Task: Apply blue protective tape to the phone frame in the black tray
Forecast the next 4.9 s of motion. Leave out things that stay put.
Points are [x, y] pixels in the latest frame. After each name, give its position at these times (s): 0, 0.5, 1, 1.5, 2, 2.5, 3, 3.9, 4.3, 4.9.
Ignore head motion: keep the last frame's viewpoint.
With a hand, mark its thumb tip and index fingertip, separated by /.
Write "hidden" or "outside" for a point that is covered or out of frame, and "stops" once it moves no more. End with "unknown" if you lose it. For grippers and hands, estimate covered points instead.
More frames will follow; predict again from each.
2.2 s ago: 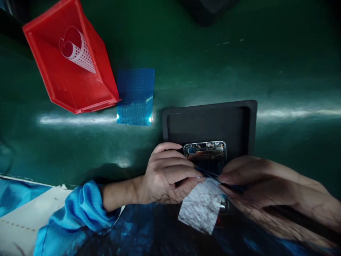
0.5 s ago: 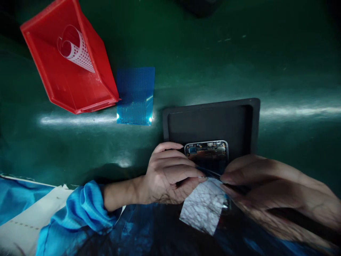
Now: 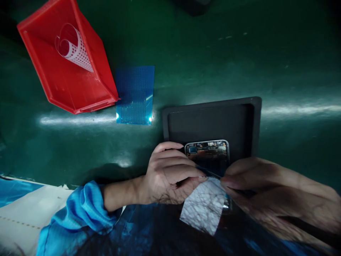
black tweezers: [277, 212] [276, 209] [276, 209] [277, 198] [293, 164] [301, 159] [299, 154] [303, 155] stops
long blue protective tape strip: [213, 170] [213, 170] [213, 170] [214, 172] [227, 176] [237, 187] [241, 187] stops
left hand: [206, 177]/[201, 178] [205, 176]/[200, 178] [205, 176]/[202, 178] [207, 177]/[202, 179] [208, 180]/[203, 180] [208, 189]/[204, 186] [209, 191]/[206, 186] [211, 189]/[205, 184] stops
right hand: [239, 206]/[247, 217] [227, 217]/[252, 218] [224, 222]/[252, 207] [235, 184]/[257, 208] [231, 165]/[252, 167] [242, 164]/[260, 164] [243, 160]/[260, 160] [246, 161]/[265, 162] [243, 160]/[263, 160] [243, 163]/[264, 162]

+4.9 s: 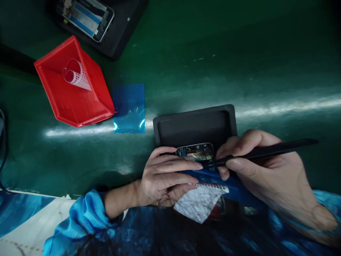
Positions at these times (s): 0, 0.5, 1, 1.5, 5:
black tweezers: [261, 152] [260, 152] [261, 152] [260, 153] [253, 198]
white sticker backing sheet: [199, 202] [200, 202] [200, 201] [200, 201] [188, 217]
long blue protective tape strip: [225, 183] [225, 183] [225, 183] [225, 182] [207, 174]
left hand: [199, 186]/[195, 183] [200, 186]/[195, 183] [201, 188]/[195, 183] [201, 187]/[196, 182] [196, 179]/[193, 178]
right hand: [219, 162]/[237, 159] [218, 162]/[235, 161] [219, 165]/[238, 161] [219, 165]/[237, 163] [221, 194]/[236, 202]

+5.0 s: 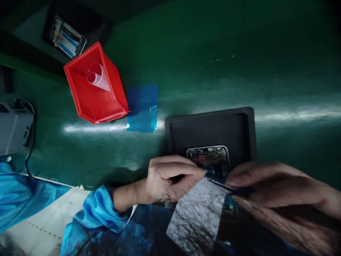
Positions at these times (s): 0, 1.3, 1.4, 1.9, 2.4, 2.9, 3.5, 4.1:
black tweezers: [272, 204] [267, 208] [267, 206] [268, 200] [265, 206] [268, 205] [271, 181] [274, 169]
white sticker backing sheet: [198, 215] [198, 216] [198, 214] [198, 213] [199, 213] [198, 211] stops
long blue protective tape strip: [220, 176] [218, 175] [218, 174] [217, 175] [216, 174] [218, 177] [228, 189] [233, 190]
left hand: [207, 180]/[205, 179] [203, 177]/[206, 180] [204, 176]/[205, 179] [207, 179]/[207, 179] [198, 176]/[206, 177] [199, 174]/[202, 178] [206, 178]/[205, 177] [207, 184]/[207, 181]
right hand: [234, 197]/[252, 206] [231, 201]/[240, 209] [237, 198]/[241, 206] [263, 198]/[242, 198] [235, 194]/[231, 201] [232, 191]/[235, 196] [225, 177]/[248, 183] [224, 171]/[241, 173]

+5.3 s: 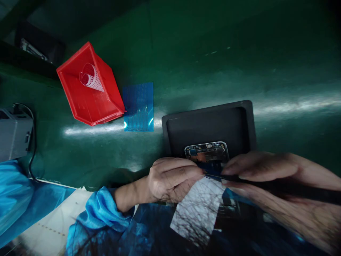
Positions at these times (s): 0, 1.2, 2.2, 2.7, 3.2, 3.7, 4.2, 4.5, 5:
black tweezers: [277, 187] [270, 205] [270, 208] [268, 209] [267, 210] [265, 211] [278, 183] [306, 164] [319, 158]
long blue protective tape strip: [229, 188] [220, 176] [219, 175] [215, 173] [215, 172] [216, 173] [230, 187] [244, 190] [248, 186]
left hand: [202, 181]/[203, 177] [201, 179]/[209, 175] [206, 179]/[203, 176] [199, 175]/[200, 177] [198, 174]/[203, 180] [200, 177]/[204, 181] [205, 178]/[204, 175] [203, 176]/[206, 177] [202, 175]/[205, 174]
right hand: [238, 188]/[247, 180] [235, 195]/[238, 202] [237, 194]/[242, 204] unknown

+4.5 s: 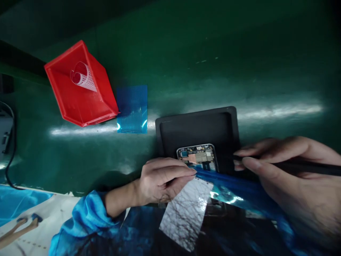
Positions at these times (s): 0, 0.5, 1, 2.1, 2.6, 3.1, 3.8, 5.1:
black tweezers: [280, 164] [290, 158] [291, 160] [291, 164] [293, 178] [295, 192] [290, 189] [300, 193]
white sticker backing sheet: [186, 213] [187, 209] [187, 209] [188, 210] [187, 211] [186, 212] [186, 212] [150, 227]
long blue protective tape strip: [230, 189] [234, 185] [234, 185] [232, 187] [227, 187] [224, 186] [223, 185] [232, 205]
left hand: [193, 177]/[197, 178] [193, 176]/[195, 175] [193, 177]/[196, 176] [195, 181]/[197, 180] [196, 183]/[197, 181] [195, 184]/[197, 183] [195, 183]/[197, 183] [175, 183]/[181, 165]
right hand: [233, 159]/[261, 169] [228, 156]/[250, 159] [225, 156]/[246, 160] [221, 158]/[236, 160] [226, 167]/[242, 170] [233, 171]/[244, 183] [233, 169]/[241, 183] [255, 205]/[246, 190]

